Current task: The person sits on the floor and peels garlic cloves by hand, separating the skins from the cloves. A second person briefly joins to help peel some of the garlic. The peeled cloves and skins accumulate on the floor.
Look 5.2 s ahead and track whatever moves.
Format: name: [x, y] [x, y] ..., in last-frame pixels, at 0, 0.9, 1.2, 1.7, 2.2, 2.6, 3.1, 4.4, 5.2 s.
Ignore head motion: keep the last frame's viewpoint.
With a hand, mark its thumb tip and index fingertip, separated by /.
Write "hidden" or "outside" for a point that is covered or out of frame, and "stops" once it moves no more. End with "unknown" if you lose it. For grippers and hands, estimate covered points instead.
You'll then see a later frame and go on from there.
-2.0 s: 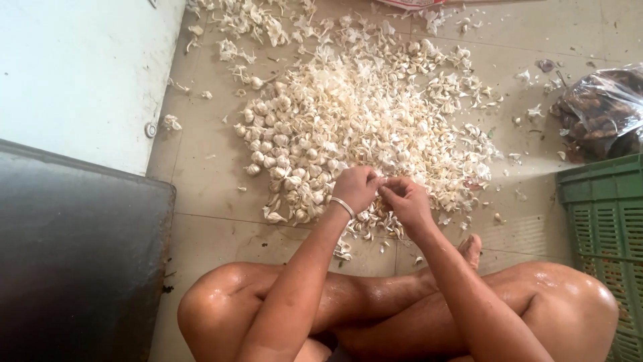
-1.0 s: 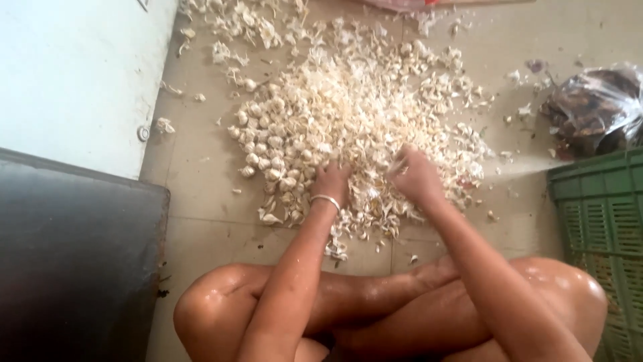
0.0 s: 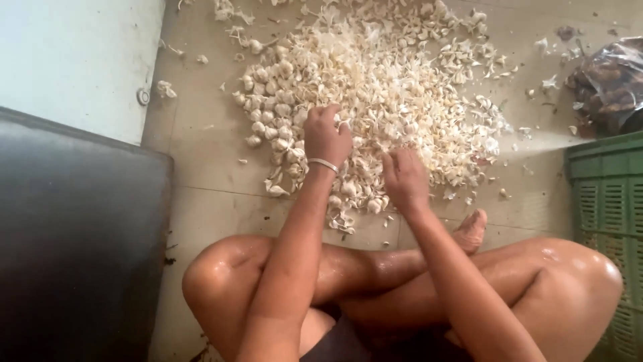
small white garlic bulb: hidden [403, 157] [397, 153] [394, 153] [395, 146] [370, 139] [367, 138] hidden hidden
left hand: [342, 132]/[338, 113] [407, 149]/[404, 170] [392, 139]/[394, 157] [393, 142]/[398, 161] [391, 128]/[388, 144] [384, 141]/[382, 138] [382, 139]/[369, 145] [364, 134]/[361, 137] [411, 161]/[407, 172]
right hand: [381, 166]/[392, 155] [410, 164]/[413, 162] [411, 153]/[407, 146] [401, 153]/[399, 148] [420, 142]/[416, 140] [440, 76]/[441, 63] [407, 167]/[410, 159] [379, 205]/[383, 200] [420, 153]/[415, 158]

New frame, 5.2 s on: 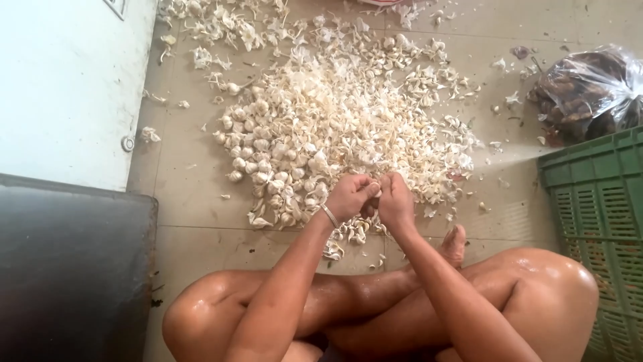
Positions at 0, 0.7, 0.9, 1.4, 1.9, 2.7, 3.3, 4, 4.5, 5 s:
left hand: [377, 185]/[375, 195] [362, 175]/[352, 183] [356, 174]/[354, 174] [359, 170]/[346, 172] [352, 174]/[350, 175] [371, 183]/[373, 192] [343, 165]/[343, 164] [376, 185]/[374, 201] [370, 183]/[372, 178] [364, 181]/[352, 168]
right hand: [386, 177]/[382, 181] [395, 86]/[387, 84] [387, 118]/[372, 104] [392, 158]/[393, 147] [380, 241]/[375, 221] [386, 193]/[392, 186] [375, 194]/[377, 190] [373, 197]/[372, 189] [387, 179]/[384, 173] [398, 209]/[391, 206]

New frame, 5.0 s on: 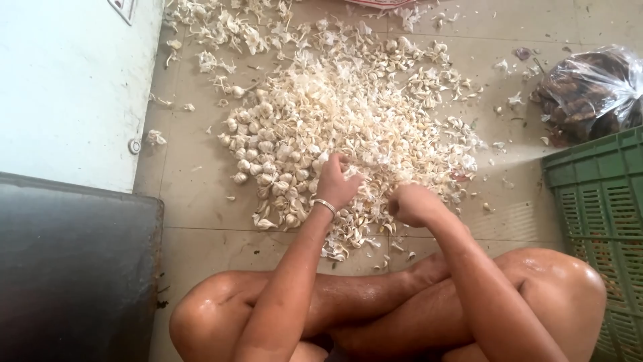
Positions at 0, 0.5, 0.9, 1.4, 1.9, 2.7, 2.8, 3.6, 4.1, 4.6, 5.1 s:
garlic piece with papery skin: hidden hidden hidden hidden hidden [388, 194] [387, 190] [384, 180] [387, 181] [382, 174] [386, 175]
left hand: [362, 177]/[350, 164] [369, 188]/[362, 153] [364, 202]/[370, 192] [355, 192]/[360, 190] [342, 170]/[343, 165] [386, 192]/[385, 198] [384, 192]/[385, 198] [387, 185]/[384, 181] [387, 183]/[390, 176] [382, 173]/[387, 172] [379, 176]/[382, 171]
right hand: [395, 203]/[388, 201] [375, 188]/[367, 169] [386, 222]/[387, 217] [382, 168]/[396, 160] [380, 177]/[387, 168] [386, 200]/[389, 196] [388, 197]/[388, 192] [391, 176]/[388, 185] [398, 175]/[392, 180] [385, 177]/[385, 178] [396, 176]/[389, 176]

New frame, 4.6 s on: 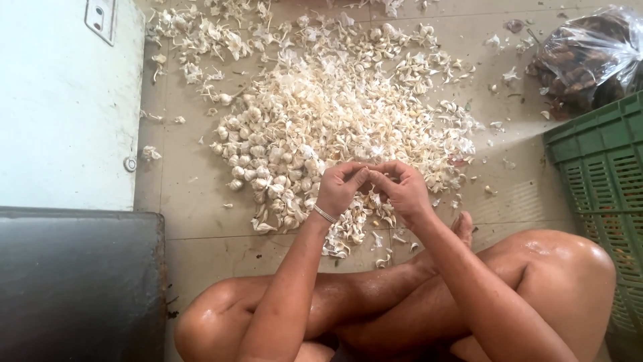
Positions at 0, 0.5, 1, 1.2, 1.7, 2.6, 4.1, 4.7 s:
garlic piece with papery skin: [368, 172] [373, 171] [367, 174] [368, 173] [363, 175] [366, 174] [377, 168] [337, 158]
left hand: [368, 171]/[373, 169] [366, 174]/[369, 168] [361, 171]/[360, 171] [362, 171]/[363, 170] [359, 166]/[361, 170] [360, 171]/[362, 170] [378, 179]/[377, 168] [334, 158]/[341, 162]
right hand: [371, 174]/[372, 175] [383, 172]/[377, 172] [372, 174]/[369, 172] [373, 174]/[369, 171] [371, 174]/[367, 174] [370, 182]/[365, 168] [382, 162]/[378, 169] [381, 169]/[383, 174]

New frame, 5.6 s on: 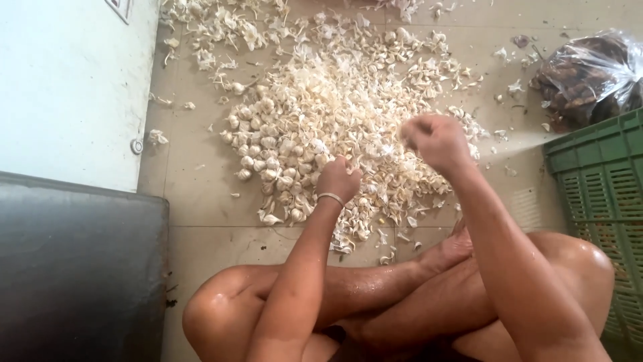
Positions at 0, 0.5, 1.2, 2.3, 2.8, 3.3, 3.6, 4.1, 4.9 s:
white garlic bulb: hidden hidden hidden hidden hidden [380, 165] [369, 164] [369, 156] [368, 145]
left hand: [359, 169]/[347, 166] [377, 170]/[380, 166] [278, 122]/[226, 105] [306, 128]/[276, 109] [317, 132]/[295, 117] [385, 165]/[387, 172] [370, 158]/[372, 177] [364, 157]/[365, 151] [365, 150]/[366, 147]
right hand: [405, 125]/[403, 134] [399, 170]/[396, 169] [360, 207]/[357, 205] [367, 169]/[390, 136] [376, 193]/[391, 192] [381, 174]/[392, 168] [374, 174]/[384, 170] [372, 161]/[371, 158] [383, 147]/[381, 158]

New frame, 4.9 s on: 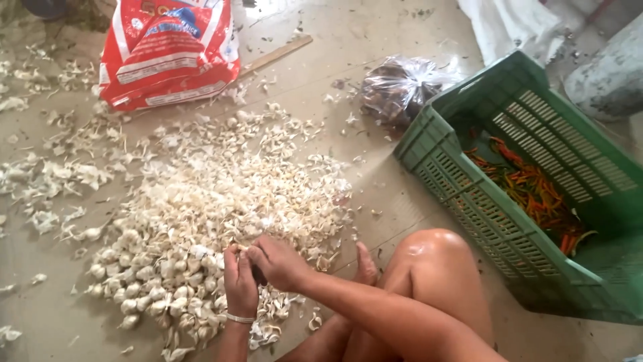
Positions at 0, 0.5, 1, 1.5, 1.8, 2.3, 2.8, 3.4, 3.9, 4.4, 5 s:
white garlic bulb: [241, 249] [249, 247] [249, 244] [243, 256] [244, 253] [245, 252] [248, 252] [238, 263] [245, 263] [232, 270] hidden
left hand: [244, 254]/[246, 248] [245, 252]/[248, 246] [250, 249]/[251, 243] [238, 260]/[244, 253] [242, 258]/[244, 253] [246, 257]/[245, 250] [250, 265]/[243, 245] [240, 258]/[241, 258] [228, 255]/[237, 268] [227, 265]/[230, 262] [226, 264]/[227, 268]
right hand: [251, 248]/[257, 257] [257, 238]/[261, 252] [257, 238]/[259, 253] [246, 254]/[251, 266] [252, 249]/[252, 262] [251, 250]/[251, 257] [258, 242]/[255, 252] [247, 265]/[252, 267] [256, 260]/[254, 266] [250, 263]/[255, 254] [274, 276]/[280, 278]

